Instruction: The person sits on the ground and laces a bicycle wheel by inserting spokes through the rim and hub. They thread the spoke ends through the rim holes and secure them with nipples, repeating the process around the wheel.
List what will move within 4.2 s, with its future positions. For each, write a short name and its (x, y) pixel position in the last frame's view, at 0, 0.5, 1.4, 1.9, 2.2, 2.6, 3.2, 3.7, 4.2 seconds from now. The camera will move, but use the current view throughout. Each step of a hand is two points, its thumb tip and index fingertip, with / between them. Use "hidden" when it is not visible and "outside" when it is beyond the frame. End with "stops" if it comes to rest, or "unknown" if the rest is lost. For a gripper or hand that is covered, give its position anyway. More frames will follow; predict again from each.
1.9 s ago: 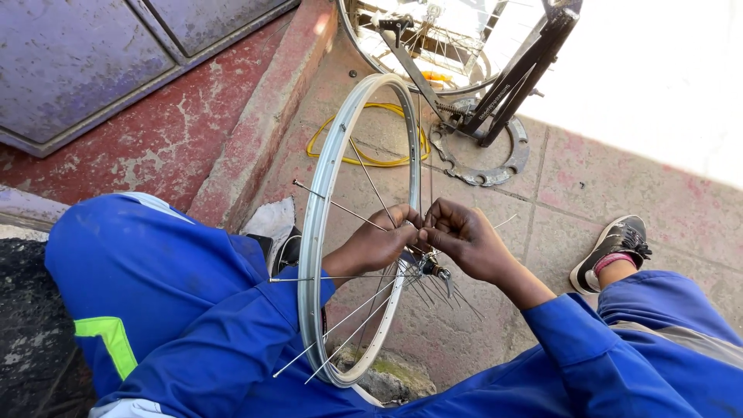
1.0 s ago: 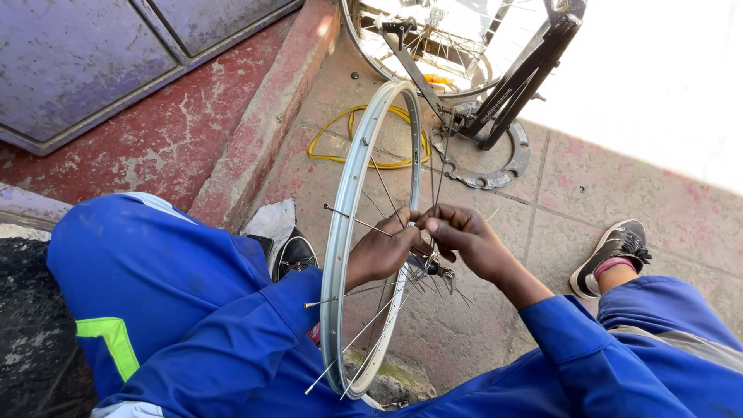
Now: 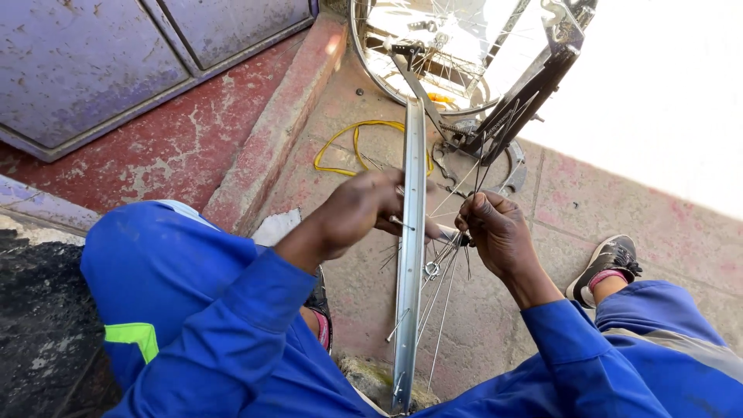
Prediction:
silver bicycle wheel rim with hub and loose spokes: (410, 253) (400, 256) (397, 253) (394, 249) (390, 246) (398, 245) (401, 248) stops
thin metal spoke: (482, 174) (429, 197) (424, 200) (426, 202) (426, 202) (429, 204) hidden hidden hidden
left hand: (398, 200)/(433, 187) (388, 159)/(402, 187) (385, 158)/(401, 184) (389, 159)/(402, 187) (384, 156)/(401, 188) (402, 166)/(415, 201) (408, 169)/(420, 207) stops
right hand: (478, 191)/(463, 209) (440, 212)/(439, 230) (437, 217)/(439, 235) (437, 218)/(439, 237) (437, 219)/(438, 237) (436, 205)/(434, 226) (430, 203)/(428, 230) stops

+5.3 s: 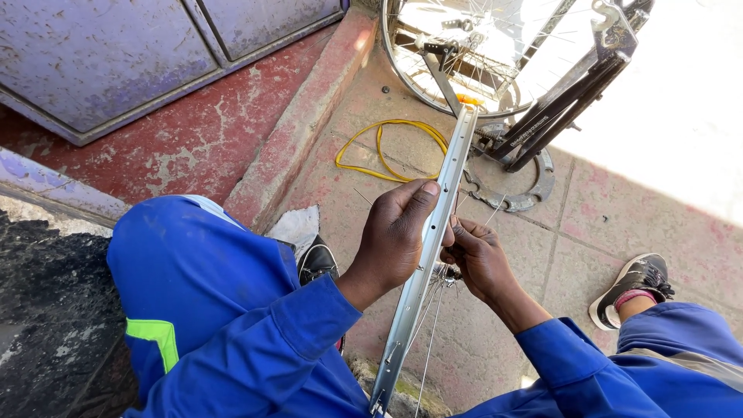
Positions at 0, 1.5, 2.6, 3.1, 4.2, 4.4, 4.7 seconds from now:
silver bicycle wheel rim with hub and loose spokes: (424, 261) (413, 260) (429, 239) (428, 233) (435, 230) (439, 236) (442, 248)
left hand: (435, 182)/(453, 219) (440, 157)/(455, 169) (439, 216)/(458, 162) (429, 216)/(451, 162) (429, 216)/(456, 163) (437, 213)/(462, 169) (424, 249)/(448, 214)
right hand: (447, 214)/(450, 239) (444, 214)/(445, 240) (437, 238)/(444, 261) (437, 239)/(444, 264) (443, 246)/(431, 251) (446, 237)/(437, 247) (453, 230)/(442, 235)

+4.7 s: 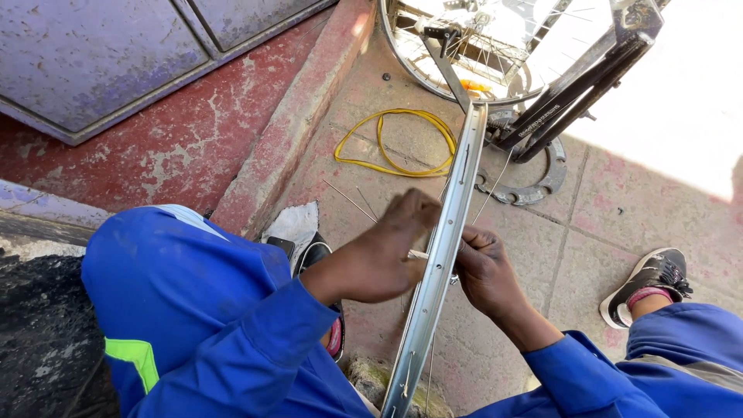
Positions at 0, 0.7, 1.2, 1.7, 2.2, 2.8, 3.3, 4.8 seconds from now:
silver bicycle wheel rim with hub and loose spokes: (440, 260) (397, 261) (411, 264) (417, 263) (415, 262) (415, 262) (413, 261) (410, 219)
small metal spoke nipple: hidden hidden hidden (430, 271) (426, 270) (424, 273) (433, 275) (424, 239)
left hand: (419, 266)/(447, 224) (423, 197)/(425, 208) (440, 204)/(426, 221) (449, 230)/(438, 216) (451, 233)/(437, 216) (451, 236)/(436, 217) (449, 229)/(433, 220) (453, 203)/(438, 169)
right hand: (453, 238)/(441, 243) (484, 245)/(474, 229) (490, 238)/(471, 245) (439, 281)/(443, 267) (437, 289)/(451, 277) (417, 292)/(435, 282) (422, 283)/(419, 272) (425, 247)/(430, 241)

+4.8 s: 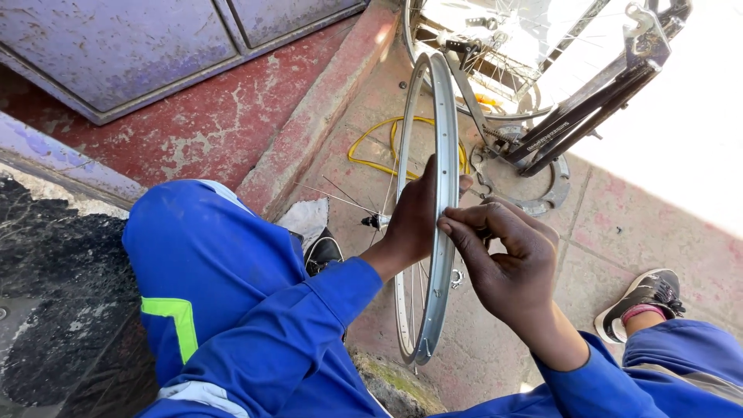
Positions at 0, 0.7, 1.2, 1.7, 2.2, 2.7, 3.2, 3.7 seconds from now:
small metal spoke nipple: (443, 218) (448, 236) (451, 236) stops
left hand: (468, 197)/(456, 166) (482, 239)/(480, 204) (485, 249)/(489, 215) (489, 250)/(490, 216) (489, 246)/(490, 218) (490, 244)/(495, 222) (487, 242)/(496, 225) (486, 243)/(493, 232)
right hand: (444, 225)/(449, 220) (453, 250)/(455, 242) (449, 244)/(463, 250) (456, 248)/(459, 244) (450, 249)/(463, 237) (450, 243)/(470, 243) (454, 248)/(466, 252) (454, 252)/(465, 248)

